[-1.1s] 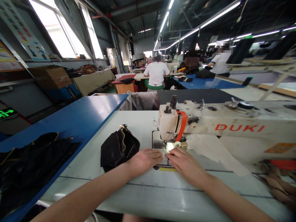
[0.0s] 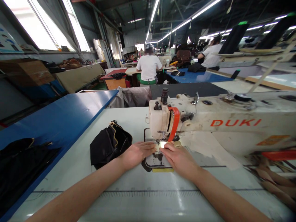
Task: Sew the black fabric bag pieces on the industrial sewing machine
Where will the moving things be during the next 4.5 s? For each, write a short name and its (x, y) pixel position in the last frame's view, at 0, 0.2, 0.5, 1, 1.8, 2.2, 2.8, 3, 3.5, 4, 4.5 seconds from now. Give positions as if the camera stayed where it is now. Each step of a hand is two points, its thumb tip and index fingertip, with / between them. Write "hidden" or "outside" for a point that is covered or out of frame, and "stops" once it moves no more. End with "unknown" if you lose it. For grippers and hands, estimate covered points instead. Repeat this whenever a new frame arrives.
black fabric bag with gold zipper: (110, 145) (110, 145) (110, 145) (110, 145) (110, 145) (108, 145) (89, 171) (83, 175) (70, 196) (72, 200) (75, 209)
translucent white strip: (158, 149) (158, 148) (158, 147) (159, 146) (150, 164) (136, 181) (82, 201) (66, 205) (37, 196) (58, 188) (54, 197)
left hand: (151, 154)/(159, 150) (151, 154)/(159, 150) (151, 153)/(159, 149) (152, 149)/(159, 146) (142, 178)/(152, 170) (113, 169)/(116, 159) (33, 205)/(27, 207) (18, 208)/(19, 205) (11, 200)/(15, 198) outside/(15, 195) (2, 212)/(29, 195)
right hand: (164, 153)/(160, 152) (164, 153)/(161, 154) (165, 153)/(161, 152) (166, 152)/(162, 152) (160, 168)/(153, 162) (150, 186)/(148, 191) (118, 183)/(120, 176) (102, 208)/(105, 178) (77, 188)/(78, 168) (100, 171)/(105, 167) (108, 170)/(108, 151)

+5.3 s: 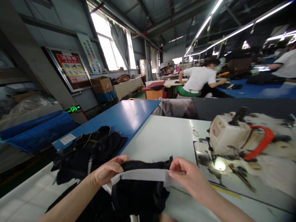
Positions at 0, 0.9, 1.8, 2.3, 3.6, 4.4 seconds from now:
black fabric bag with gold zipper: (140, 192) (137, 208) (154, 221) outside outside outside
translucent white strip: (144, 175) (156, 197) outside outside outside outside
left hand: (122, 173)/(124, 165) (145, 198)/(145, 190) outside/(141, 218) outside/(156, 216) outside/(165, 218) outside
right hand: (171, 172)/(171, 172) (173, 195)/(162, 191) outside outside outside outside/(192, 219)

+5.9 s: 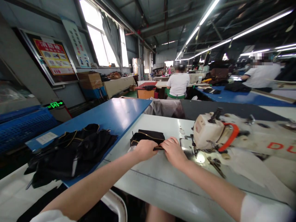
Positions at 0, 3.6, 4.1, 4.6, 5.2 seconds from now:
black fabric bag with gold zipper: (148, 139) (174, 134) (174, 141) (178, 137) (180, 146)
translucent white strip: (132, 149) (163, 146) (166, 160) (167, 149) hidden
left hand: (157, 151)/(157, 150) (185, 149)/(184, 149) (192, 158)/(190, 155) (190, 156)/(194, 153) (198, 171)/(201, 168)

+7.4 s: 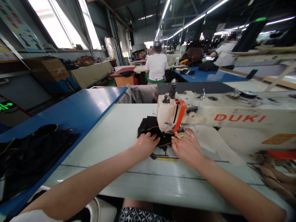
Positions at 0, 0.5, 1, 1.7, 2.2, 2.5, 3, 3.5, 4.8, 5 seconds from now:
left hand: (155, 144)/(160, 138) (156, 144)/(161, 139) (153, 146)/(160, 141) (139, 136)/(143, 131) (138, 133)/(141, 133) (139, 132)/(141, 134) (139, 132)/(141, 133) (141, 129)/(141, 132) (158, 147)/(158, 145) (161, 141)/(164, 142)

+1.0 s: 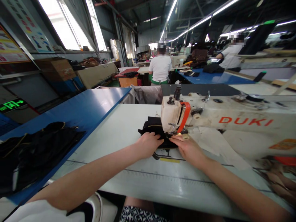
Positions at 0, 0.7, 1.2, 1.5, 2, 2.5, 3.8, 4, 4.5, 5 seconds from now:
black fabric bag with gold zipper: (156, 131) (156, 131) (157, 130) (157, 130) (156, 130) (156, 127) (151, 130) stops
left hand: (156, 146)/(163, 142) (142, 136)/(146, 132) (142, 133)/(144, 134) (142, 133)/(144, 134) (142, 133)/(145, 133) (145, 130)/(144, 132) (161, 148)/(161, 146) (164, 142)/(167, 143) (163, 138)/(166, 138) (163, 138)/(166, 138)
right hand: (178, 144)/(169, 140) (172, 140)/(170, 139) (174, 141)/(173, 139) (176, 141)/(178, 142) (178, 144)/(170, 144) (172, 147)/(169, 142) stops

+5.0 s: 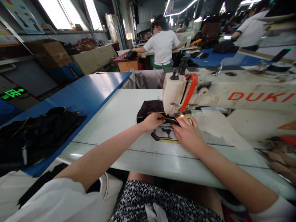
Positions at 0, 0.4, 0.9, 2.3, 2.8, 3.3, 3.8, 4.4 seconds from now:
left hand: (164, 121)/(167, 121) (164, 121)/(167, 122) (166, 126)/(169, 127) (164, 128)/(167, 126) stops
right hand: (175, 129)/(171, 126) (176, 129)/(172, 126) (181, 127)/(175, 124) (178, 125)/(171, 122) (174, 119)/(174, 120) (179, 125)/(171, 125) (174, 123)/(173, 125) (174, 121)/(173, 124)

